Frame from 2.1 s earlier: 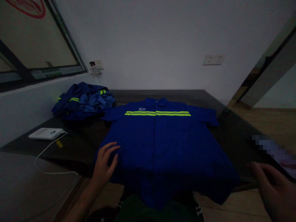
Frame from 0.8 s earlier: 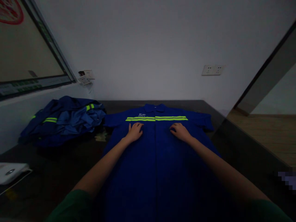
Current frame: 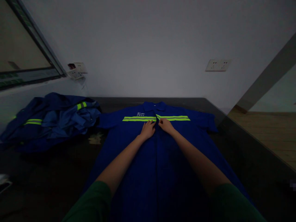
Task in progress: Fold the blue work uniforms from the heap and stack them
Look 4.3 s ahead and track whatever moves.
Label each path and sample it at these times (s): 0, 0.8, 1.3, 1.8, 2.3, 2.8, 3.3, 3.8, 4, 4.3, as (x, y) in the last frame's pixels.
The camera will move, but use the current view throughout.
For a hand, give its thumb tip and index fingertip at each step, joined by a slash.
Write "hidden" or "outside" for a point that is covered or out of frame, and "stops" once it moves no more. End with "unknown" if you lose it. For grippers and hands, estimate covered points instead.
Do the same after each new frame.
blue work shirt with reflective stripes: (157, 154) (157, 154) (159, 154) (157, 155) (156, 153) (157, 148) stops
left hand: (154, 128)/(156, 123) (155, 130)/(155, 125) (156, 130)/(158, 127) (141, 154)/(146, 147) outside outside outside outside outside outside
right hand: (159, 123)/(159, 124) (156, 123)/(156, 120) (155, 121)/(154, 119) (156, 132)/(155, 126) (160, 173)/(154, 165) outside outside outside outside outside

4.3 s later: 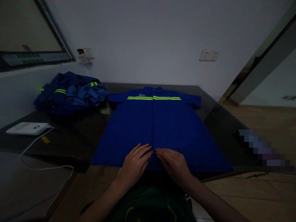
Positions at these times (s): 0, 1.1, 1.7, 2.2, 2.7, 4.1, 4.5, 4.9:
blue work shirt with reflective stripes: (154, 125) (154, 126) (153, 126) (153, 121) (154, 128) (153, 120) (166, 123) (163, 122)
left hand: (146, 158)/(154, 153) (145, 179)/(151, 173) (96, 166)/(105, 159) (85, 133)/(92, 129) (105, 164)/(113, 156) unknown
right hand: (159, 157)/(154, 155) (156, 168)/(152, 163) (213, 172)/(204, 158) (239, 148)/(226, 136) (216, 171)/(208, 158) (112, 98)/(110, 98) (155, 87)/(157, 84) (158, 100)/(156, 98)

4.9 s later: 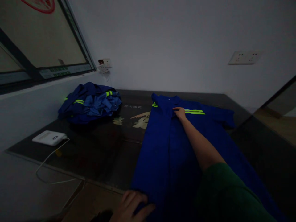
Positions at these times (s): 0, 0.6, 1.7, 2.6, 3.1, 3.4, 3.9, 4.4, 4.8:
blue work shirt with reflective stripes: (183, 145) (184, 149) (183, 153) (180, 142) (177, 140) (176, 141) (176, 131) stops
left hand: (148, 215)/(153, 204) (140, 213)/(146, 216) (134, 197)/(130, 217) (159, 185)/(164, 164) (146, 163)/(153, 152) (148, 103)/(150, 99) (153, 98)/(154, 98) (156, 97)/(155, 96) (156, 103)/(156, 101)
right hand: (175, 112)/(172, 109) (174, 114)/(173, 109) (149, 117)/(150, 117) (156, 117)/(158, 116) (171, 112)/(173, 108) (173, 112)/(173, 110) (174, 115)/(171, 113) (179, 121)/(174, 116) (175, 121)/(171, 115)

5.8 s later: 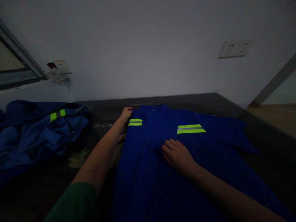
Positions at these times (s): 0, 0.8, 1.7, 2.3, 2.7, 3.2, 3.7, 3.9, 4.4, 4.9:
blue work shirt with reflective stripes: (172, 162) (172, 160) (176, 186) outside (192, 200) (184, 203) (179, 195) (179, 197) stops
left hand: (133, 112)/(132, 109) (133, 111)/(134, 110) (148, 150)/(147, 137) unknown
right hand: (164, 150)/(163, 151) (164, 151)/(162, 151) (163, 152)/(161, 149) (163, 153)/(161, 148) (163, 153)/(160, 147) (157, 151)/(157, 149) (156, 149)/(153, 146) (157, 147)/(154, 145) (159, 151)/(156, 148) (160, 155)/(156, 155)

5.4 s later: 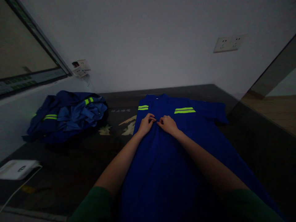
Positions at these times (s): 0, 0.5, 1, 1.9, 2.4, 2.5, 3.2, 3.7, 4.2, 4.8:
blue work shirt with reflective stripes: (172, 148) (172, 149) (172, 148) (171, 145) (172, 146) (172, 147) (171, 147) (170, 141) stops
left hand: (152, 121)/(155, 117) (152, 122)/(157, 121) (154, 123)/(157, 119) (147, 120)/(151, 115) (154, 122)/(155, 116) (154, 121)/(155, 116) (156, 123)/(158, 120) (162, 127)/(163, 120) (163, 124)/(162, 117) (152, 106)/(153, 102)
right hand: (157, 122)/(160, 124) (158, 123)/(160, 124) (158, 123)/(157, 120) (150, 118)/(153, 118) (156, 119)/(158, 117) (157, 117)/(158, 115) (161, 130)/(156, 125) (183, 140)/(180, 130) (177, 132)/(174, 124) (153, 109)/(151, 105)

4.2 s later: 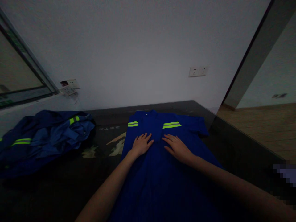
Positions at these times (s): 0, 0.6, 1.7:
left hand: (152, 140)/(151, 133) (142, 122)/(142, 118) (151, 136)/(152, 131)
right hand: (166, 147)/(162, 139) (142, 125)/(141, 121) (157, 146)/(155, 139)

